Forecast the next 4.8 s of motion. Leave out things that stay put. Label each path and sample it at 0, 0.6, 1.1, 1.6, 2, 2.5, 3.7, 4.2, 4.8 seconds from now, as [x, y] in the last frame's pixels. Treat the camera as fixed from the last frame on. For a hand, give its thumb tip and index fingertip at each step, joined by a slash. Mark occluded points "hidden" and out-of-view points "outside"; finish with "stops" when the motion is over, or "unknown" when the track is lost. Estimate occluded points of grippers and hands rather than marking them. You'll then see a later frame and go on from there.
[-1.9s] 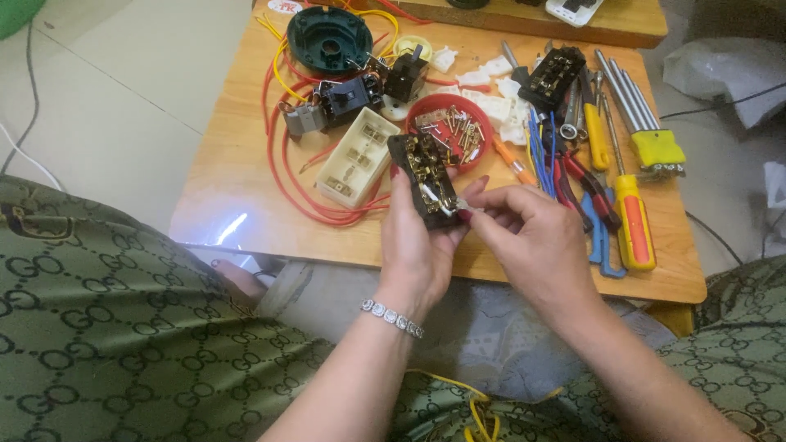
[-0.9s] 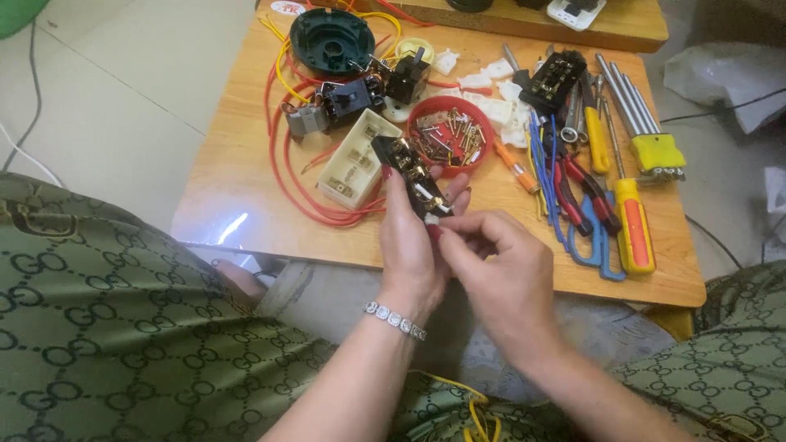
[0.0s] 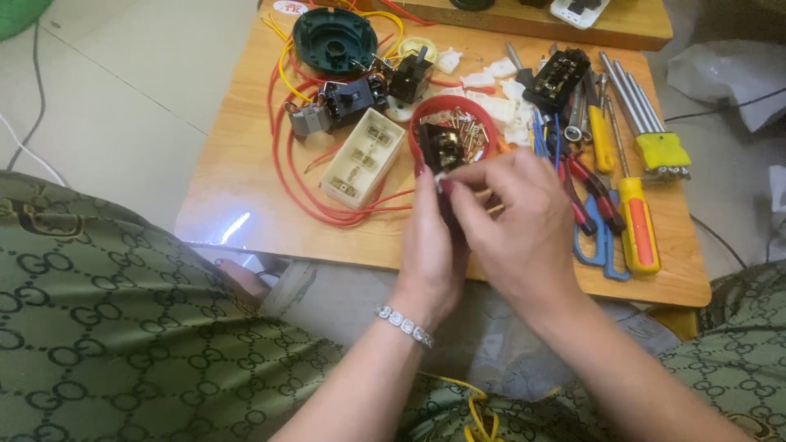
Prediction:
black socket block with brass contacts: [441, 160] [439, 163] [439, 161] [449, 177] [459, 177] [464, 188] [473, 201] [465, 218] [495, 211]
small white tissue wad: [441, 179] [439, 183] [441, 188] [470, 161] [481, 161] [481, 161] [505, 175] [480, 205] [507, 174]
left hand: [422, 174]/[468, 173] [421, 183]/[460, 179] [417, 176]/[461, 166] [418, 166]/[463, 157] [423, 163]/[471, 153] [434, 163]/[457, 140] [450, 185]/[482, 179] [449, 194]/[459, 189] [499, 150]/[462, 157]
right hand: [457, 189]/[457, 185] [457, 195]/[455, 193] [459, 201]/[456, 187] [489, 170]/[485, 168] [497, 169]/[498, 170] [496, 168]/[494, 167] [521, 174]/[517, 170] [494, 212]/[493, 204] [519, 175]/[513, 165]

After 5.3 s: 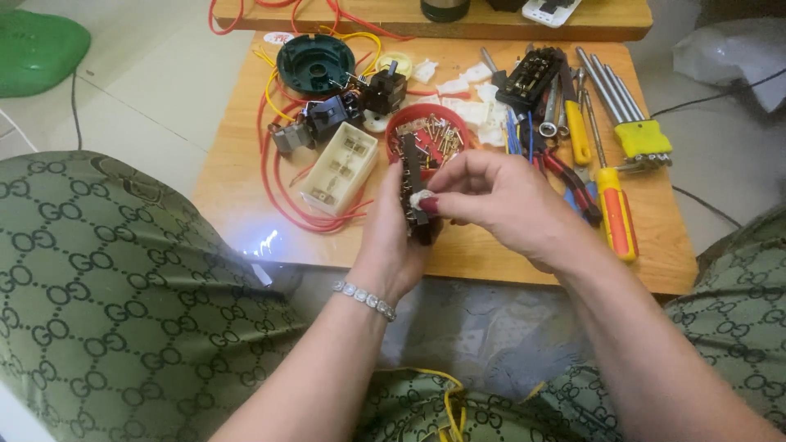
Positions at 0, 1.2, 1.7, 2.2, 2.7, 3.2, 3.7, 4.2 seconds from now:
black socket block with brass contacts: [416, 187] [452, 208] [442, 223] [431, 227] [440, 221] [429, 211] [450, 212] [454, 203]
small white tissue wad: [420, 200] [439, 162] [437, 186] [441, 183] [444, 180] [448, 173] [451, 167] [449, 155]
left hand: [398, 149]/[415, 172] [430, 160]/[454, 166] [430, 171]/[447, 186] [443, 173]/[452, 191] [441, 164]/[453, 185] [427, 152]/[436, 172] [439, 157]/[458, 177] [429, 158]/[465, 166]
right hand: [433, 205]/[428, 184] [460, 171]/[453, 155] [447, 188]/[439, 187] [439, 208]/[434, 201] [461, 175]/[457, 167] [432, 201]/[422, 192] [463, 165]/[462, 160] [462, 160]/[460, 158]

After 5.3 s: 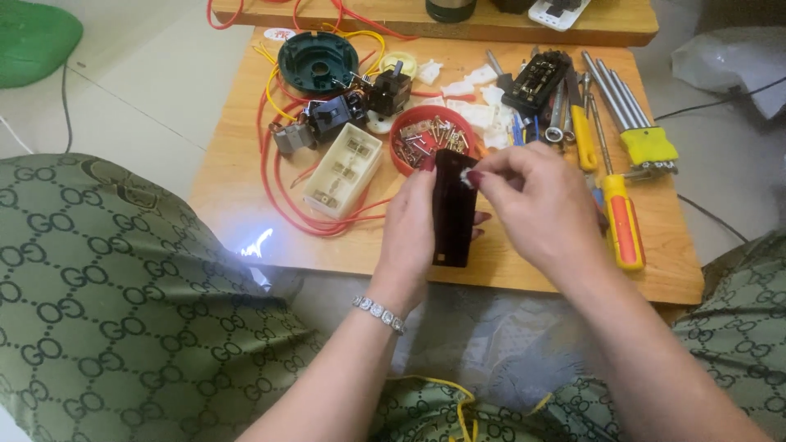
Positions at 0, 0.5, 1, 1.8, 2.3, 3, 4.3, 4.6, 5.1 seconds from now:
black socket block with brass contacts: [454, 207] [453, 201] [444, 198] [423, 170] [420, 177] [401, 174] [416, 173] [413, 167] [428, 180]
small white tissue wad: [467, 177] [457, 168] [458, 175] [416, 185] [423, 185] [410, 208] [409, 205] [411, 199] [416, 182]
left hand: [433, 164]/[454, 177] [433, 154]/[460, 173] [418, 158]/[441, 163] [399, 154]/[438, 174] [381, 149]/[417, 139] [363, 154]/[400, 148] [368, 164]/[412, 138] [368, 161]/[406, 136] [408, 175]/[422, 152]
right hand: [486, 182]/[480, 175] [473, 164]/[465, 157] [475, 183]/[470, 179] [424, 198]/[422, 195] [444, 195]/[444, 189] [427, 219]/[426, 211] [426, 218]/[427, 210] [428, 213]/[424, 208] [429, 193]/[426, 183]

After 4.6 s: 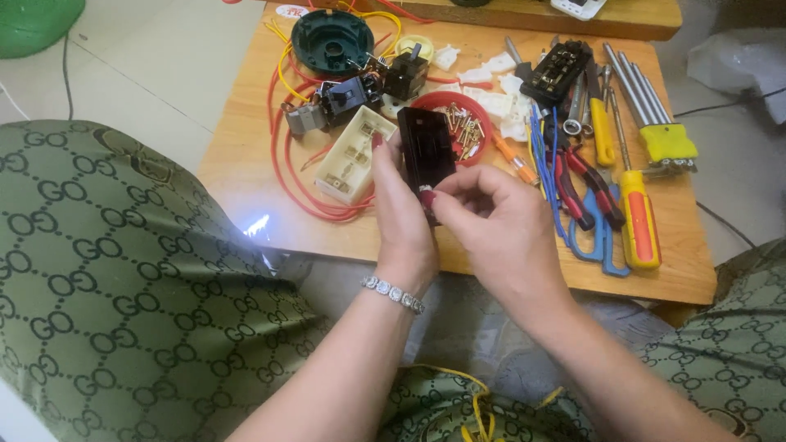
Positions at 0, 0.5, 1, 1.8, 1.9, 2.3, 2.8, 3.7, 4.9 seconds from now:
black socket block with brass contacts: [426, 157] [442, 170] [454, 183] [414, 159] [410, 160] [408, 159] [437, 179] [412, 163] [415, 156]
small white tissue wad: [425, 189] [432, 172] [450, 154] [418, 196] [434, 190] [431, 195] [450, 185] [437, 192] [416, 215]
left hand: [381, 149]/[420, 125] [422, 165]/[436, 141] [423, 161]/[452, 140] [366, 135]/[409, 132] [358, 134]/[403, 123] [376, 132]/[411, 134] [404, 150]/[440, 153] [375, 141]/[411, 136] [361, 133]/[413, 126]
right hand: [442, 205]/[438, 200] [445, 183]/[442, 173] [465, 171]/[462, 160] [438, 205]/[433, 193] [451, 198]/[451, 186] [448, 210]/[448, 198] [465, 185]/[465, 176] [456, 210]/[453, 201] [439, 221]/[432, 213]

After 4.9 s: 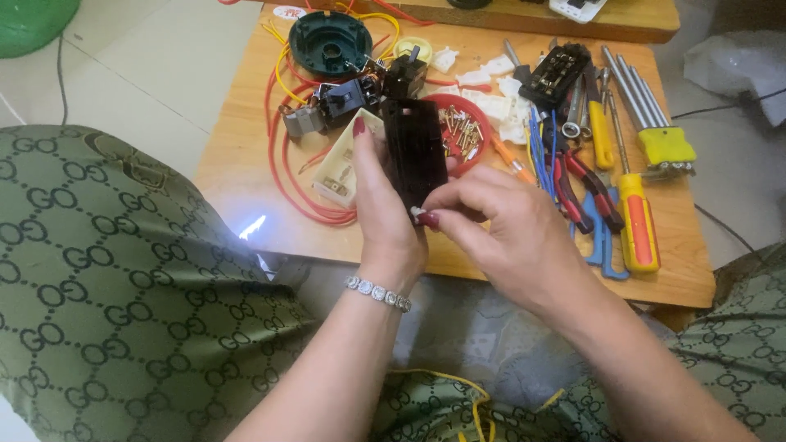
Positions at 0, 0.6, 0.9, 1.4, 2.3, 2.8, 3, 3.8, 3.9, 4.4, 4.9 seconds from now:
black socket block with brass contacts: [415, 157] [431, 164] [422, 166] [470, 202] [454, 190] [422, 166] [429, 161] [423, 157] [423, 154] [411, 153] [409, 150]
small white tissue wad: [416, 215] [422, 223] [430, 219] [467, 173] [448, 193] [439, 203] [419, 207] [431, 214] [418, 208] [427, 207] [415, 215]
left hand: [362, 134]/[414, 127] [370, 137]/[435, 132] [356, 140]/[424, 132] [419, 161]/[485, 151] [406, 162]/[451, 157] [358, 137]/[423, 135] [367, 143]/[431, 140] [354, 135]/[416, 122] [358, 140]/[420, 125] [346, 137]/[403, 117] [350, 145]/[387, 115]
right hand: [440, 221]/[433, 214] [439, 230]/[438, 223] [450, 224]/[449, 216] [479, 165]/[477, 153] [464, 181]/[465, 179] [462, 203]/[459, 198] [440, 210]/[437, 205] [446, 213]/[447, 208] [439, 213]/[435, 211] [443, 211]/[445, 204] [432, 219]/[422, 220]

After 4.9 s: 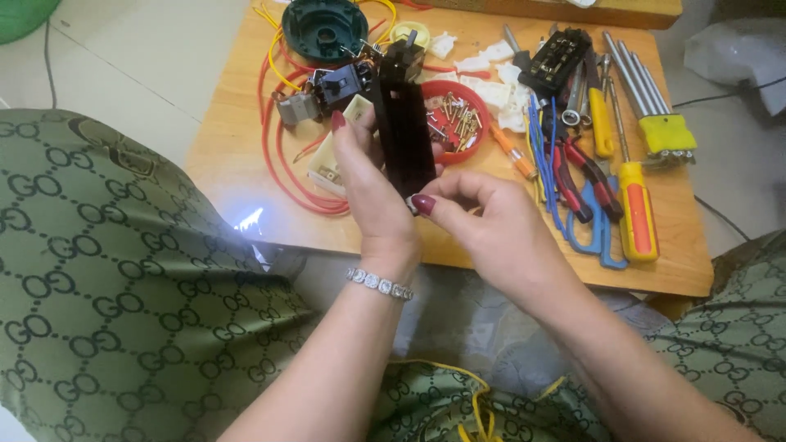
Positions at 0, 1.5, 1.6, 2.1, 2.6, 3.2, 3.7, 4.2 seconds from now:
black socket block with brass contacts: [405, 138] [404, 140] [410, 137] [419, 142] [429, 143] [443, 160] [443, 162] [451, 170]
small white tissue wad: [411, 204] [420, 196] [423, 196] [419, 207] [414, 181] [497, 119] [461, 168] [460, 161]
left hand: [344, 132]/[382, 101] [349, 122]/[392, 96] [352, 119]/[394, 92] [358, 123]/[403, 95] [358, 135]/[425, 115] [402, 126]/[446, 118] [406, 131]/[426, 114] [421, 134]/[430, 121]
right hand: [429, 208]/[419, 209] [439, 209]/[437, 195] [440, 207]/[440, 195] [434, 208]/[421, 213] [432, 193]/[429, 186] [518, 121]/[513, 113] [476, 174]/[478, 166] [475, 169]/[471, 156]

